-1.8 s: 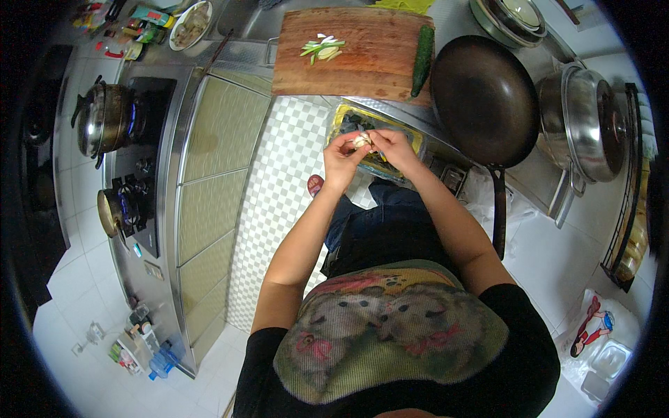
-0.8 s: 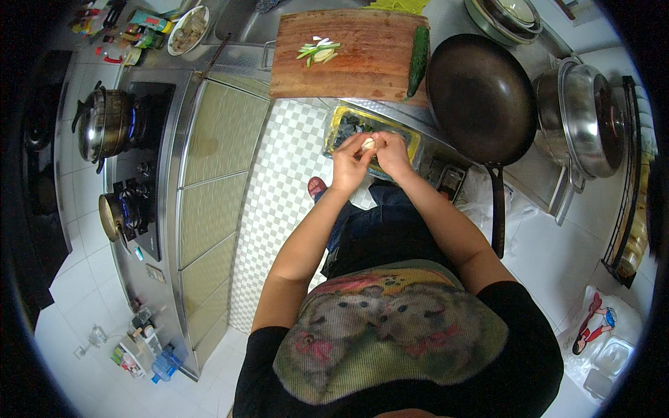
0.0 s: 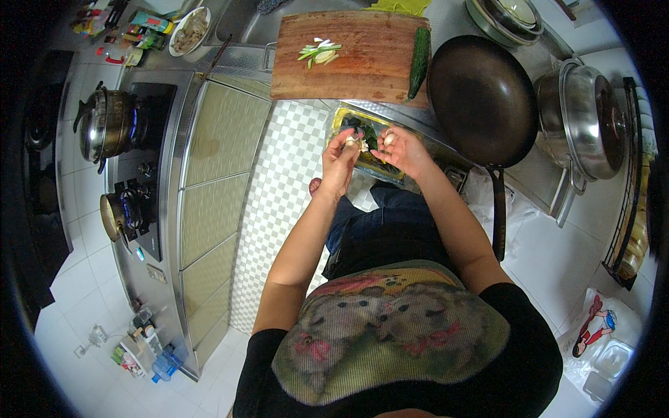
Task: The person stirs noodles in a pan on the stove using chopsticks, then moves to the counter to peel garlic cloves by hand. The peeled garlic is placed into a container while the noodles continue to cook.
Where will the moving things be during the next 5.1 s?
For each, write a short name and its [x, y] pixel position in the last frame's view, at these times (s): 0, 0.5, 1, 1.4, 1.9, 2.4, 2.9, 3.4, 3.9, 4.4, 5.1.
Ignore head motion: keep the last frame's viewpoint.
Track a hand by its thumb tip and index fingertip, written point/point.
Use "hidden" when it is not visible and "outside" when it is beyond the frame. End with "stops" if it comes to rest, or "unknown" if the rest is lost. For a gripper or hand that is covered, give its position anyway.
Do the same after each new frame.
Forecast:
garlic clove: [350, 141] [360, 136] [369, 139] [368, 139] [361, 134] [369, 146] [364, 148] [360, 146] [361, 142] [372, 137] hidden
garlic clove: [389, 139] [388, 143] [388, 147] [391, 147] [395, 147] hidden hidden hidden hidden [391, 152] hidden
left hand: [355, 144]/[353, 130] [362, 146]/[355, 131] [367, 141]/[367, 135] [363, 137]/[366, 135] [356, 135]/[359, 135] [366, 139]/[369, 137] [363, 140]/[369, 137] [356, 141]/[360, 135] [357, 142]/[359, 133] [367, 137]/[366, 135] [370, 154]/[370, 145]
right hand: [391, 129]/[382, 133] [367, 143]/[365, 147] [372, 143]/[372, 141] [374, 142]/[371, 137] [385, 132]/[377, 130] [370, 142]/[374, 140] [383, 136]/[383, 137] [372, 139]/[372, 133] [382, 139]/[382, 130] [385, 131]/[374, 133] [408, 171]/[402, 169]

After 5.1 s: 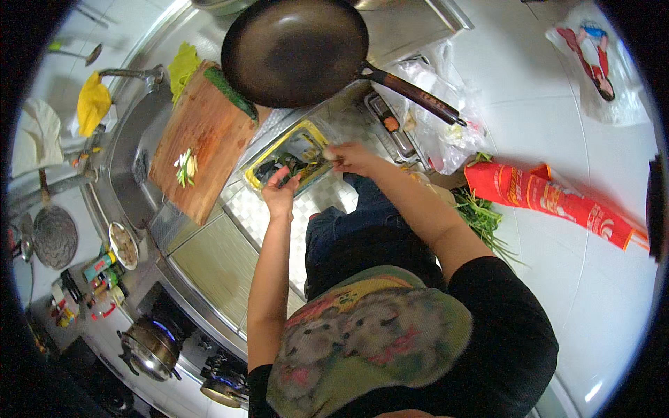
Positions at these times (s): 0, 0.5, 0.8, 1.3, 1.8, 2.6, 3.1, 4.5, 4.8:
garlic clove: hidden hidden hidden [271, 176] [257, 183] [265, 180] [267, 180] [280, 167] [280, 169]
left hand: [294, 175]/[288, 169] [283, 175]/[283, 175] [289, 182]/[286, 177] [269, 179]/[278, 171] [259, 188]/[257, 179] [266, 184]/[270, 178] [266, 183]/[272, 177] [283, 167]/[284, 166] [281, 170]/[281, 166]
right hand: [331, 149]/[329, 152] [431, 142]/[430, 148] [384, 136]/[380, 134] [274, 177]/[261, 172] [265, 179]/[252, 177] [269, 176]/[266, 172] [269, 176]/[266, 172] [282, 163]/[293, 164] [276, 160]/[291, 166]

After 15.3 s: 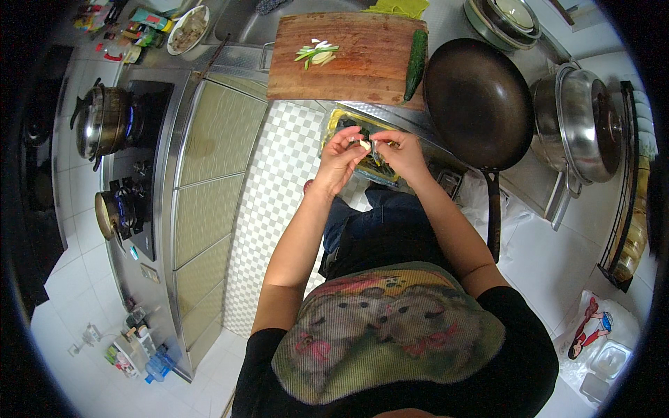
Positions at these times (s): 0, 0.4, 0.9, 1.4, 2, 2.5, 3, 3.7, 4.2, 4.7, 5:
garlic clove: [364, 144] [366, 142] [367, 145] [359, 138] [363, 141] [361, 141] [364, 144] [356, 152] [354, 151] stops
garlic clove: hidden hidden hidden hidden hidden hidden hidden [374, 141] [370, 141] [357, 134] [357, 144]
left hand: [363, 148]/[359, 129] [363, 146]/[362, 134] [369, 148]/[366, 137] [358, 141]/[360, 130] [358, 141]/[362, 132] [359, 142]/[361, 130] [357, 143]/[358, 139] [374, 149]/[374, 144] [365, 141]/[369, 144] [350, 132]/[358, 138] [351, 137]/[358, 132]

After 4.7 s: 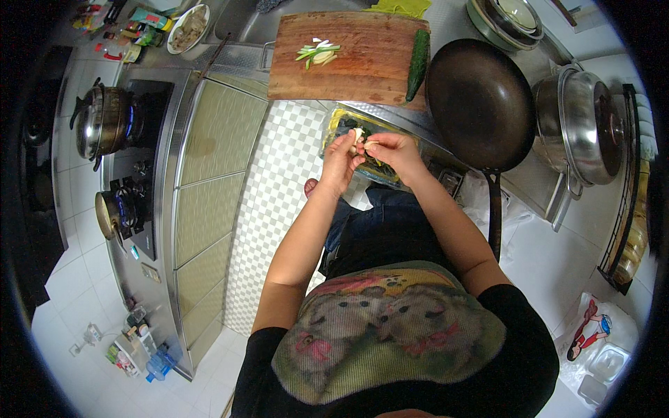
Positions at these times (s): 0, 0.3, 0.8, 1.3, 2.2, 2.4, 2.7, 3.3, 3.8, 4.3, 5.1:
garlic clove: [359, 134] [358, 144] [366, 146] [380, 157] [363, 141] [366, 143] [369, 146] [366, 143] [372, 146] [371, 146] [358, 145]
left hand: [351, 133]/[360, 138] [353, 137]/[359, 132] [368, 147]/[368, 143] [380, 152]/[379, 149] [363, 143]/[363, 134] [366, 145]/[364, 138] [370, 149]/[370, 141] [366, 145]/[364, 139] [372, 148]/[372, 148] [371, 150]/[371, 148] [362, 148]/[360, 137]
right hand: [371, 146]/[368, 139] [378, 140]/[372, 135] [375, 141]/[373, 142] [386, 144]/[385, 146] [388, 142]/[387, 143] [383, 142]/[381, 139] [375, 147]/[376, 143] [381, 141]/[383, 140] [375, 144]/[381, 146] [375, 136]/[371, 149] [373, 140]/[376, 141]

